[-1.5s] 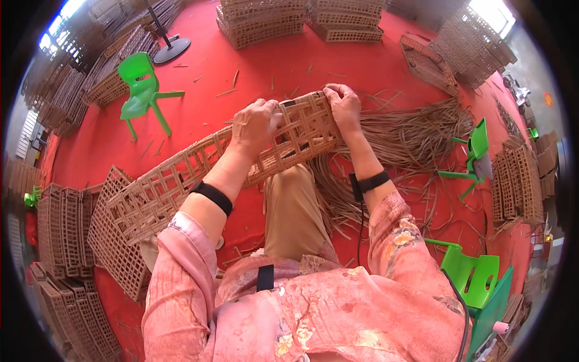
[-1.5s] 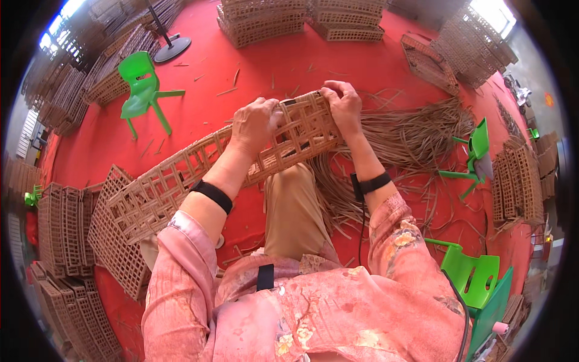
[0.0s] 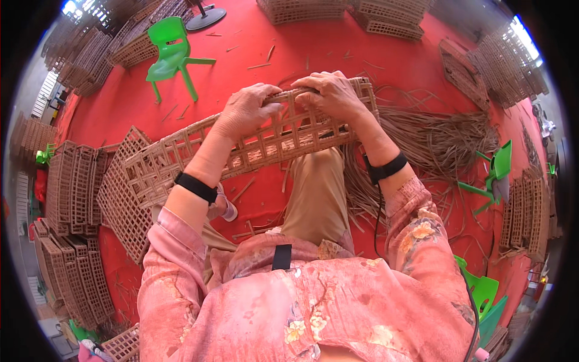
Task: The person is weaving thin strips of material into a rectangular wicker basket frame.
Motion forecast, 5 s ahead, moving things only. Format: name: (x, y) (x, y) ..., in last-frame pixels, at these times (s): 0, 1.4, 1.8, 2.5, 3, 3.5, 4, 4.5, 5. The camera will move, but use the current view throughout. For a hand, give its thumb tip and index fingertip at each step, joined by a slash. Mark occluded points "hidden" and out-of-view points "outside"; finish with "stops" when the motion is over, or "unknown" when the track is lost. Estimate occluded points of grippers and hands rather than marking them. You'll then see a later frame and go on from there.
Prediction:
rectangular wicker basket frame: (255, 143) (231, 145) (233, 163) (233, 167) (228, 170) (229, 169) (229, 170) (232, 168) (245, 168)
left hand: (280, 104)/(279, 93) (218, 113)/(210, 116) (230, 127)/(233, 112) (285, 134)/(291, 121) (262, 138)/(265, 122) (264, 136)/(269, 121) (268, 129)/(271, 119) (303, 135)/(308, 120) (298, 130)/(301, 122)
right hand: (298, 99)/(296, 85) (344, 81)/(335, 75) (342, 135)/(333, 127) (295, 134)/(298, 121) (289, 133)/(293, 121) (280, 134)/(289, 127) (286, 121)/(291, 121) (317, 136)/(315, 119) (338, 118)/(328, 110)

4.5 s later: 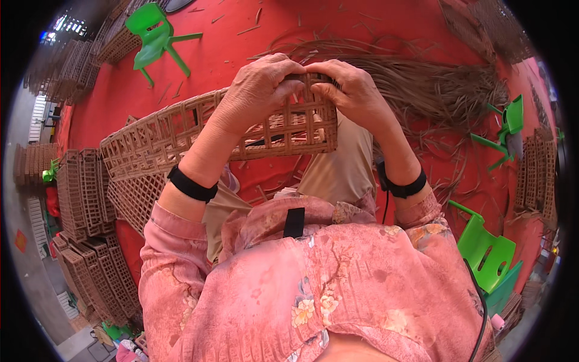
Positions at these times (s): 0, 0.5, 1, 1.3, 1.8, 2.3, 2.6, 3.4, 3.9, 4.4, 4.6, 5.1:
rectangular wicker basket frame: (226, 131) (239, 129) (252, 123) (255, 124) (204, 128) (192, 87) (172, 121) (187, 138) (197, 140) (247, 93) (250, 93) (241, 102)
left hand: (297, 85)/(302, 69) (292, 81)/(295, 73) (305, 84)/(307, 73) (319, 82)/(315, 70) (335, 72)/(321, 64) (95, 80)/(107, 81) (70, 173)/(84, 174) (89, 214)/(103, 220) (89, 191)/(109, 187) (131, 117)/(143, 117) (158, 120)/(154, 107) (168, 121)/(164, 106)
right hand: (314, 85)/(309, 68) (335, 63)/(322, 57) (332, 87)/(325, 81) (319, 90)/(313, 69) (331, 75)/(322, 63) (319, 36)/(314, 37) (277, 31)/(281, 39) (300, 22)/(294, 23) (333, 10)/(324, 12) (409, 19)/(403, 19) (410, 23)/(402, 26) (200, 92)/(196, 75)

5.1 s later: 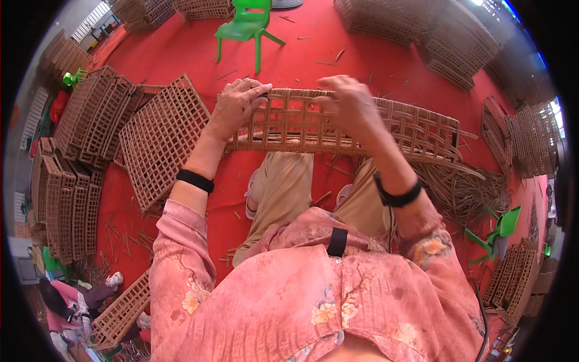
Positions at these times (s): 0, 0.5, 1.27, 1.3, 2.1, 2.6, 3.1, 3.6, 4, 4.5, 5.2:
rectangular wicker basket frame: (339, 125) (328, 126) (328, 124) (328, 124) (339, 124) (341, 128) (343, 127) (343, 128) (347, 128) stops
left hand: (265, 100)/(269, 85) (262, 91)/(266, 84) (246, 103)/(249, 89) (249, 103)/(251, 89) (253, 92)/(257, 87) (299, 101)/(302, 88) (317, 102)/(320, 90) (328, 104)/(333, 89) (330, 96)/(333, 88) (345, 104)/(355, 90) (372, 106)/(376, 97)
right hand: (320, 97)/(321, 81) (295, 98)/(294, 91) (267, 100)/(264, 89) (266, 100)/(264, 89) (274, 100)/(272, 87) (313, 102)/(318, 91) (341, 112)/(340, 90) (343, 103)/(341, 90) (354, 91)/(348, 90) (370, 111)/(369, 93) (392, 115)/(391, 98)

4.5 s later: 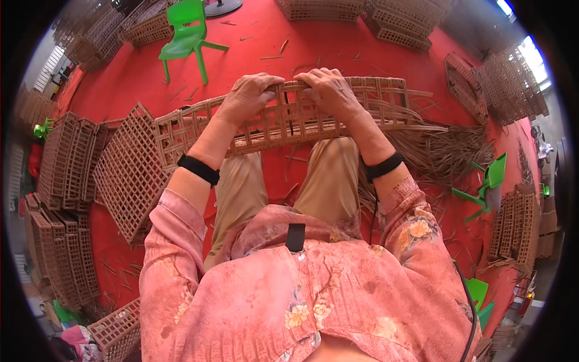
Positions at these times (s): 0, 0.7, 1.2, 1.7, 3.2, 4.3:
rectangular wicker basket frame: (282, 116) (282, 115) (289, 113) (294, 114) (297, 118) (306, 118)
left hand: (273, 94)/(281, 77) (300, 88)/(305, 78) (306, 83)/(307, 77) (333, 90)/(332, 76) (333, 87)/(333, 82) (364, 89)/(362, 81)
right hand: (302, 94)/(297, 77) (327, 92)/(323, 75) (323, 89)/(321, 77) (348, 89)/(344, 75) (345, 89)/(344, 80) (402, 83)/(400, 83)

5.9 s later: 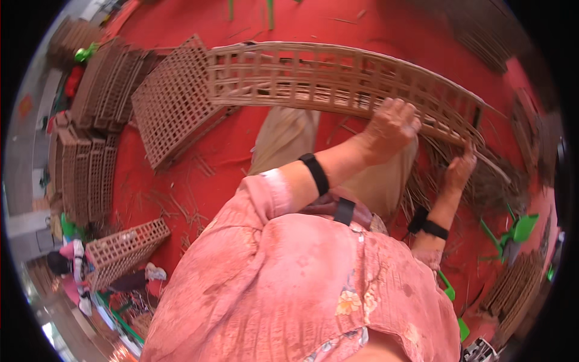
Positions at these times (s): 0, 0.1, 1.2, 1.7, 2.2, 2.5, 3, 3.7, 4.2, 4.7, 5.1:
rectangular wicker basket frame: (353, 86) (348, 83) (356, 51) (325, 23) (322, 25) (290, 3) (143, 90) hidden outside (250, 303) (250, 303)
left hand: (407, 128)/(411, 120) (407, 129)/(410, 121) outside/(252, 4) outside (220, 27)/(215, 25) (146, 67)/(155, 76) (79, 268)/(92, 268) unknown
right hand: (461, 159)/(467, 134) (461, 159)/(467, 134) (492, 95)/(490, 90) unknown

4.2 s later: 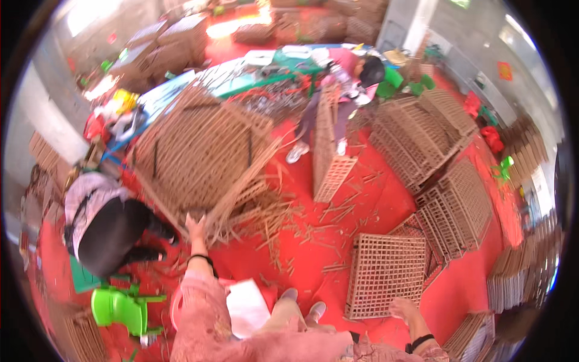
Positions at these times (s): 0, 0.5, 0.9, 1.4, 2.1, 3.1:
rectangular wicker basket frame: (201, 158) (229, 247) stops
left hand: (204, 215)/(189, 210) (217, 221)/(211, 221) (217, 284)/(217, 288) (247, 309)/(248, 313) (260, 255)/(263, 256) unknown
right hand: (394, 300)/(392, 300) (390, 311)/(387, 308) (387, 311)/(384, 307) (372, 320)/(372, 314) (365, 325)/(365, 321) (369, 358)/(369, 355)

